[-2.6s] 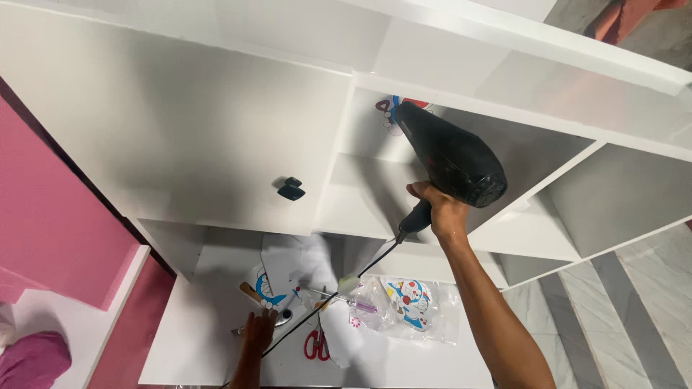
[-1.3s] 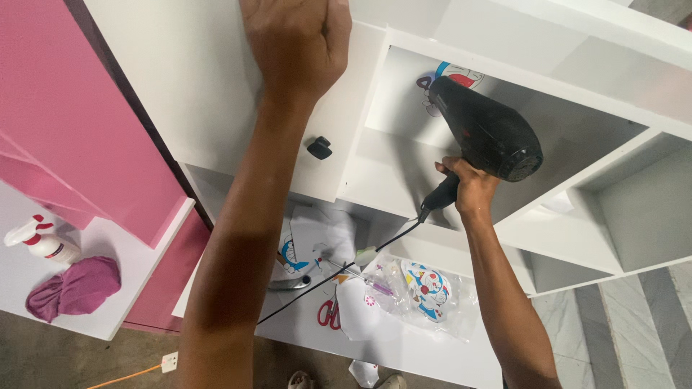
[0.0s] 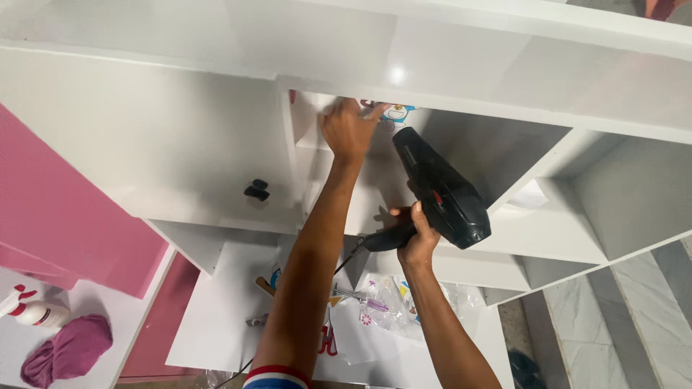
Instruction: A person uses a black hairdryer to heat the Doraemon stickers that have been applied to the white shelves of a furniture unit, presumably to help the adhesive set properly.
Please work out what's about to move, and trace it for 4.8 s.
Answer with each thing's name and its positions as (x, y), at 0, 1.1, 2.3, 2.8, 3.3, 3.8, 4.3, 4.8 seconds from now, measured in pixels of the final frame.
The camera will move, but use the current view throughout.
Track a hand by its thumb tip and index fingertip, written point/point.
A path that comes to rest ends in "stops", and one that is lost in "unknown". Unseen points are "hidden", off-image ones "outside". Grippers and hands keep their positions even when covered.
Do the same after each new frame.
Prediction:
black hairdryer: (441, 194) (441, 202) (354, 154) (403, 160) (368, 146) (381, 146) (394, 148) (395, 149)
left hand: (394, 104)/(360, 113) (349, 95)/(349, 99) (380, 193)/(377, 198) (399, 184)/(388, 197) (386, 174)/(392, 188) (402, 171)/(405, 182) (412, 176)/(416, 184) (416, 177)/(415, 184)
right hand: (417, 201)/(416, 201) (414, 209)/(415, 211) (496, 227)/(506, 214) (469, 232)/(465, 221) stops

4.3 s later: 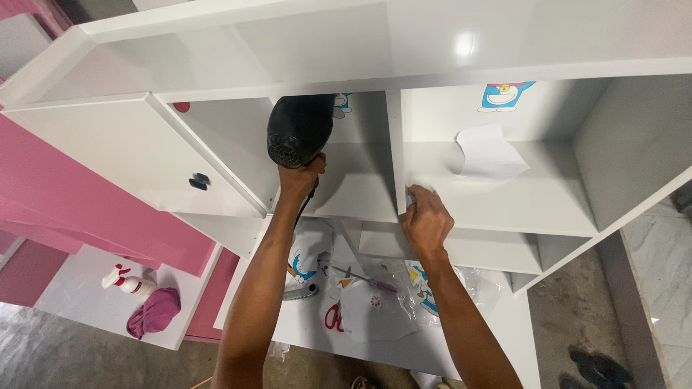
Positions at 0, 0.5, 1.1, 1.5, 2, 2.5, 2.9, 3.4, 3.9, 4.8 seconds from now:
black hairdryer: (301, 132) (304, 133) (306, 134) (308, 135) (308, 135) (310, 135) (314, 136) (310, 136) (308, 133) (292, 126)
left hand: (328, 155)/(329, 162) (332, 156)/(333, 162) (335, 159)/(337, 169) (334, 167)/(337, 173) (333, 167)/(334, 168) (332, 169)/(336, 174) (336, 168)/(338, 179) (332, 170)/(336, 180) (332, 169)/(334, 178) (324, 159)/(326, 162)

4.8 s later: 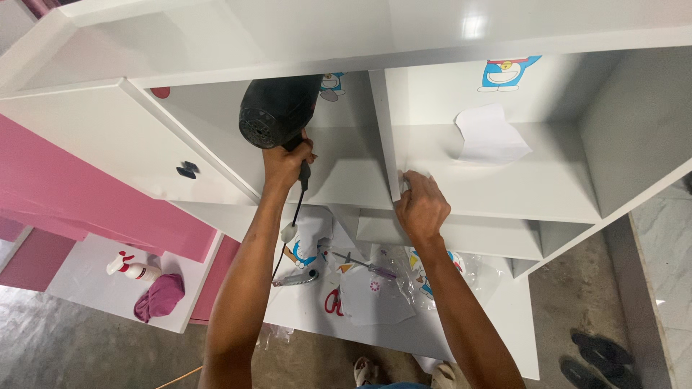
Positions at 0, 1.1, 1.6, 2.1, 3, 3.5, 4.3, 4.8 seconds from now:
black hairdryer: (279, 111) (294, 117) (299, 117) (302, 118) (334, 135) (345, 136) (349, 146) (349, 147)
left hand: (314, 146)/(315, 150) (322, 157)/(325, 165) (325, 158)/(326, 167) (326, 160)/(327, 171) (323, 164)/(318, 172) (325, 166)/(322, 160) (162, 63)/(146, 49) (160, 44)/(162, 63)
right hand: (415, 194)/(406, 180) (415, 194)/(406, 180) (414, 194)/(406, 180) (416, 194)/(406, 181) (394, 216)/(399, 201) (309, 145)/(328, 135) (317, 159)/(337, 135) (316, 160)/(332, 141)

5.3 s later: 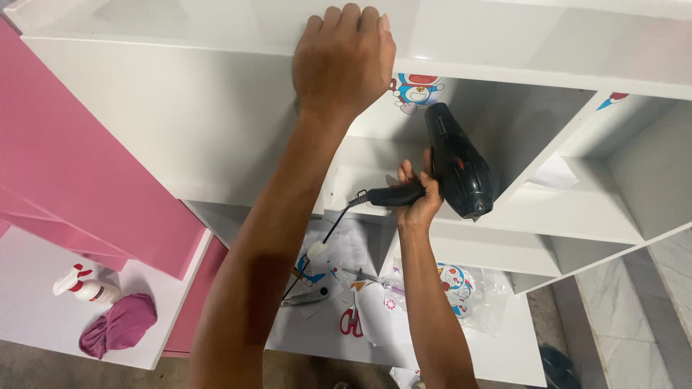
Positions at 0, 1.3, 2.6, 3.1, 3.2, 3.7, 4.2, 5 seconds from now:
black hairdryer: (456, 168) (455, 170) (449, 169) (446, 168) (446, 166) (441, 164) stops
left hand: (384, 22)/(365, 47) (381, 24)/(370, 38) (366, 69)/(360, 89) (372, 41)/(366, 61) (375, 30)/(368, 50) (368, 52)/(359, 76) (364, 57)/(362, 77) (369, 36)/(366, 60)
right hand: (423, 179)/(430, 159) (424, 184)/(428, 165) (415, 181)/(418, 163) (414, 179)/(416, 166) (416, 183)/(416, 159) (414, 183)/(414, 160) (414, 183)/(416, 160) (414, 182)/(413, 156)

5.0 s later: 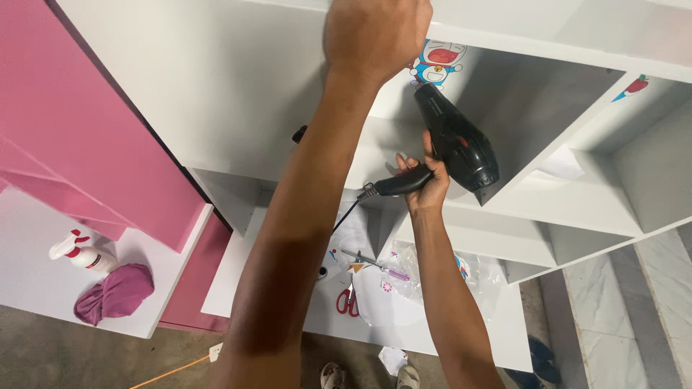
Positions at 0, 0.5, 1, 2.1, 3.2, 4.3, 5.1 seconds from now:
black hairdryer: (457, 143) (457, 139) (457, 132) (452, 124) (455, 119) (468, 113) (485, 110)
left hand: outside/(400, 25) (413, 5)/(405, 24) outside/(402, 26) (415, 2)/(412, 18) outside/(405, 23) outside/(405, 16) outside/(406, 7)
right hand: (428, 163)/(427, 137) (426, 161)/(426, 135) (424, 157)/(424, 130) (419, 152)/(420, 126) (419, 146)/(418, 124) (429, 140)/(429, 114) (445, 134)/(439, 120)

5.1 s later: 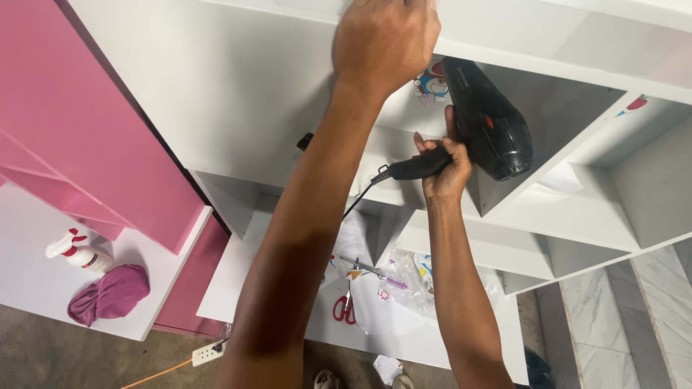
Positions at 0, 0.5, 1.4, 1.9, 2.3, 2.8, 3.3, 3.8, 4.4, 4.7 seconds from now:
black hairdryer: (487, 123) (474, 123) (495, 125) (495, 123) (489, 124) (517, 127) (516, 118) (511, 118) (522, 119) (521, 117)
left hand: (422, 6)/(413, 22) outside/(414, 16) outside/(416, 10) outside/(412, 26) (426, 9)/(411, 19) (415, 37)/(401, 54) (432, 2)/(412, 25) (432, 4)/(414, 20) (434, 5)/(410, 21) (435, 2)/(416, 17)
right hand: (446, 146)/(441, 131) (436, 147)/(435, 125) (452, 143)/(458, 114) (452, 144)/(453, 117) (446, 144)/(448, 122) (468, 137)/(469, 132) (469, 147)/(471, 127) (463, 146)/(466, 128) (473, 147)/(477, 128) (471, 147)/(472, 130)

